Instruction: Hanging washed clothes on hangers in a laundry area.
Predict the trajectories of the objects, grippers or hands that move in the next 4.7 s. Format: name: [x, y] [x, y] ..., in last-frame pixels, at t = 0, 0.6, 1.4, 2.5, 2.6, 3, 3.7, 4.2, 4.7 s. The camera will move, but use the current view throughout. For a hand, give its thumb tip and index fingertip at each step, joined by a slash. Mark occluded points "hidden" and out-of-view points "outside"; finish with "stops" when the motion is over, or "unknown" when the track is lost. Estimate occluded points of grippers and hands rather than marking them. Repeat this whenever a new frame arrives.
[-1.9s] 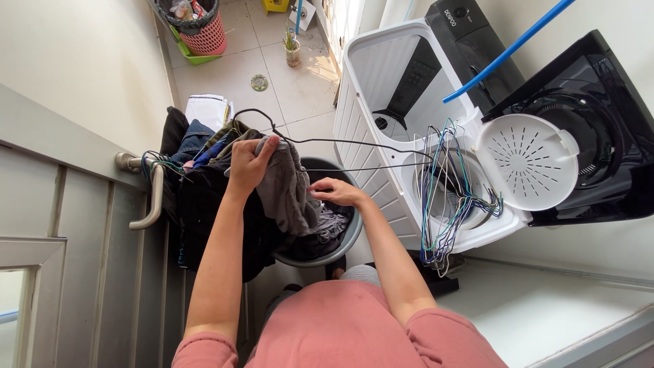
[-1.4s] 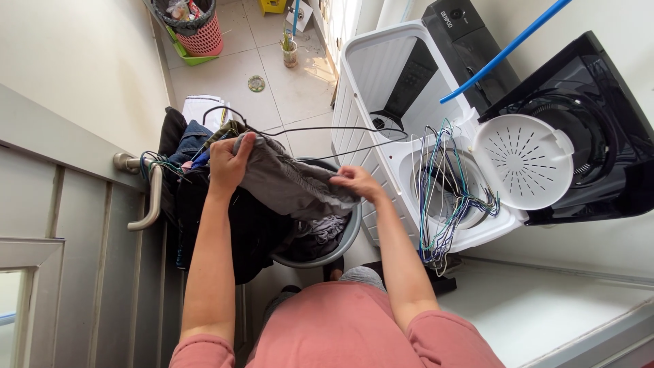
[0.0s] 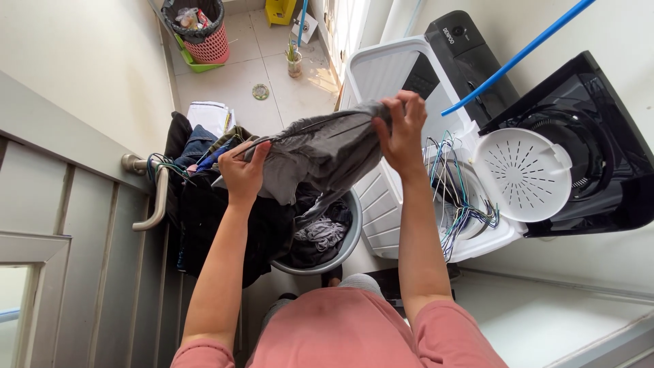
light gray shorts: [322, 153] [329, 166] [300, 181] [271, 215] [268, 214] [270, 215] [264, 210] [244, 217] [244, 217]
black wire hanger: [286, 135] [327, 116] [281, 139] hidden hidden hidden hidden hidden hidden
left hand: [269, 139]/[265, 145] [306, 134]/[293, 157] [238, 174]/[237, 197] [226, 244]/[222, 232] [224, 246]/[215, 241] [233, 250]/[217, 258] [262, 234]/[252, 240] [305, 222]/[302, 211] [323, 230]/[319, 214]
right hand: [371, 117]/[382, 103] [351, 115]/[365, 115] [316, 129]/[324, 130] [196, 182]/[211, 183] [196, 185]/[210, 186] [196, 189]/[210, 187] [222, 187]/[223, 164] [294, 182]/[296, 158] [330, 215]/[335, 200]

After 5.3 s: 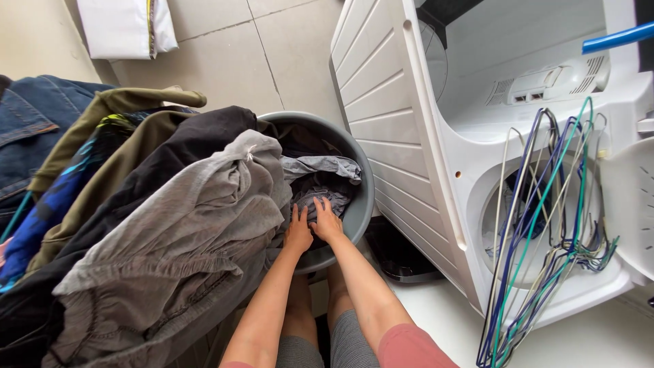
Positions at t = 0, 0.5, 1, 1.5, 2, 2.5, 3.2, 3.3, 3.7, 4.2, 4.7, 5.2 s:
brownish gray shorts: [319, 202] [316, 205] [315, 228] [306, 307] outside outside outside hidden outside outside outside outside
left hand: [307, 232]/[305, 206] [303, 232]/[300, 211] [310, 277]/[307, 266] outside outside outside unknown
right hand: [311, 225]/[316, 197] [319, 220]/[322, 212] [332, 245]/[328, 241] [321, 265]/[339, 257] outside outside outside outside [300, 327]/[305, 295] [311, 283]/[318, 263] [286, 342]/[312, 298] [353, 292]/[357, 286]

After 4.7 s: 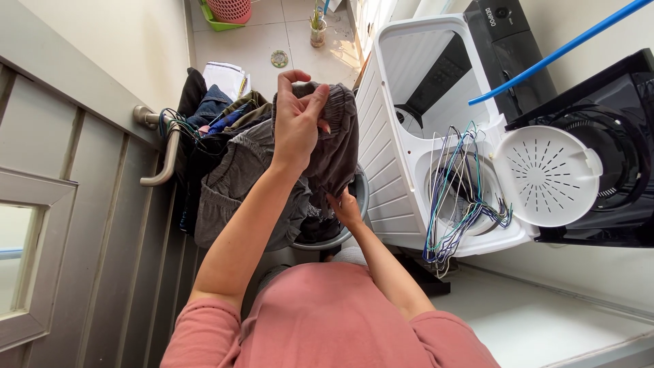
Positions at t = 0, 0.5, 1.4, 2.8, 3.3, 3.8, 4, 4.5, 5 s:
brownish gray shorts: [329, 141] [322, 138] [306, 150] [353, 204] [384, 191] [380, 196] [382, 196] [365, 182] [340, 184]
pale gray wire hanger: hidden hidden hidden hidden hidden hidden [435, 194] [442, 168] [451, 155]
left hand: [323, 85]/[311, 79] [278, 75]/[268, 77] [306, 102]/[301, 92] [356, 173]/[359, 174] [377, 158]/[369, 163] [381, 163]/[371, 168] [381, 164]/[370, 169] [360, 147]/[349, 153] [339, 137]/[324, 135]
right hand: [326, 198]/[341, 176] [359, 191]/[361, 193] [328, 181]/[343, 156] [358, 209]/[362, 184] [420, 203]/[459, 211] [425, 212]/[454, 219] [430, 209]/[462, 219] [431, 185]/[449, 190] [455, 176]/[439, 175]

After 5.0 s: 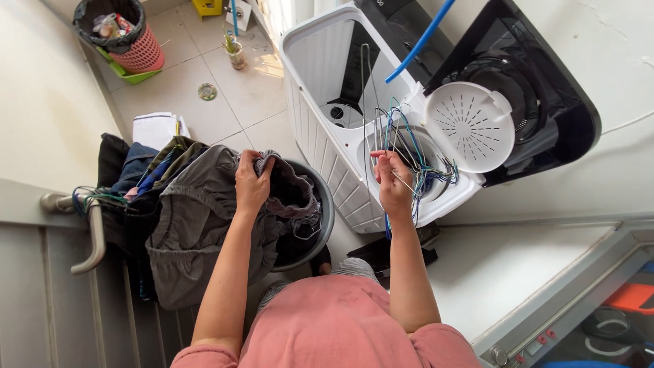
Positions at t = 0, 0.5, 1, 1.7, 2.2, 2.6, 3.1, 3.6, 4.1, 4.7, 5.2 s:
pale gray wire hanger: [375, 138] [346, 134] [313, 157] [324, 158] [311, 166] [315, 171] [348, 195] [301, 173] [314, 180] [307, 169] [296, 168]
left hand: [273, 157]/[259, 160] [267, 159]/[261, 155] [294, 172]/[293, 166] [274, 159]/[276, 155] [248, 175]/[250, 159] [267, 166]/[263, 161] [267, 166]/[261, 161] [298, 180]/[298, 165] [300, 186]/[279, 180] [313, 172]/[291, 165] [293, 153]/[279, 167]
right hand: [385, 156]/[373, 159] [383, 155]/[364, 159] [346, 165]/[330, 171] [321, 188]/[334, 162] [322, 192]/[317, 173] [322, 195]/[324, 176] [342, 188]/[342, 187] [304, 187]/[303, 166] [322, 171]/[328, 170] [337, 163]/[335, 159] [373, 152]/[360, 161]

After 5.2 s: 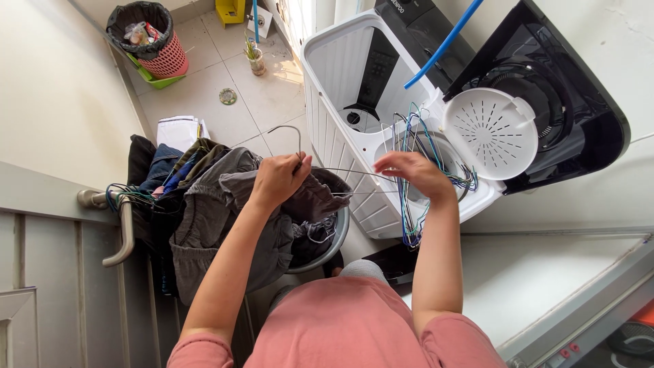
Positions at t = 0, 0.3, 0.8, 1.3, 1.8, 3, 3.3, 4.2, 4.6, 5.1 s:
brownish gray shorts: [305, 196] [307, 195] [298, 193] [307, 190] [294, 195] [328, 176] [312, 188] [270, 224] [251, 239] [247, 233]
pale gray wire hanger: [312, 172] [305, 164] [294, 169] [292, 185] [282, 170] [332, 132] [283, 167] [213, 214] [181, 225] [169, 214]
left hand: [310, 157]/[295, 170] [307, 152]/[291, 168] [286, 162]/[269, 182] [302, 191]/[294, 192] [293, 179]/[281, 181] [253, 221]/[215, 185] [275, 213]/[258, 219] [222, 251]/[223, 263] [187, 254]/[189, 267] [182, 246]/[173, 257]
right hand: [389, 158]/[376, 166] [350, 174]/[343, 179] [380, 166]/[373, 159] [370, 154]/[370, 148] [306, 196]/[300, 169] [323, 146]/[339, 133] [289, 169]/[300, 152] [229, 184]/[232, 173] [179, 225]/[193, 214] [172, 216]/[188, 204]

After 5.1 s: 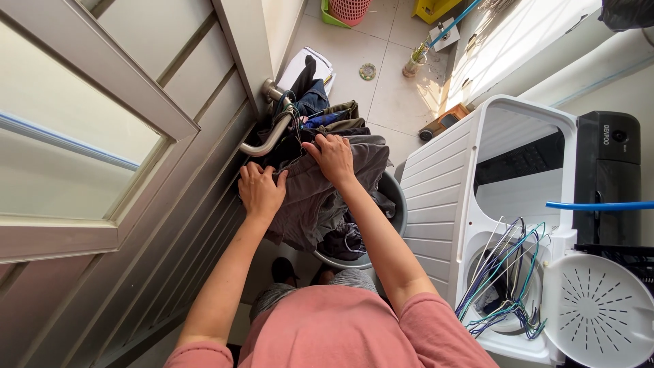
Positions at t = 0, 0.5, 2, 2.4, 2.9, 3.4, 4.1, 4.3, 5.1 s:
brownish gray shorts: [310, 194] [316, 197] [287, 171] stops
dark purple shorts: [347, 240] [347, 240] [347, 240] [351, 206] [369, 207] [400, 211] [415, 215] [406, 211] [395, 215]
left hand: [287, 171]/[272, 172] [305, 178]/[295, 161] [344, 223]/[347, 212] [341, 214]/[335, 208] [349, 212]/[350, 213] [384, 256]/[386, 237] [397, 219]/[401, 221] [396, 202]/[403, 202] [366, 197]/[372, 199]
right hand: [304, 144]/[318, 145] [321, 147]/[332, 137] [350, 210]/[353, 205] [347, 210]/[355, 212] [353, 222]/[353, 222] [426, 213]/[412, 205] [407, 228]/[404, 221] [375, 266]/[379, 233] [438, 239]/[439, 218]

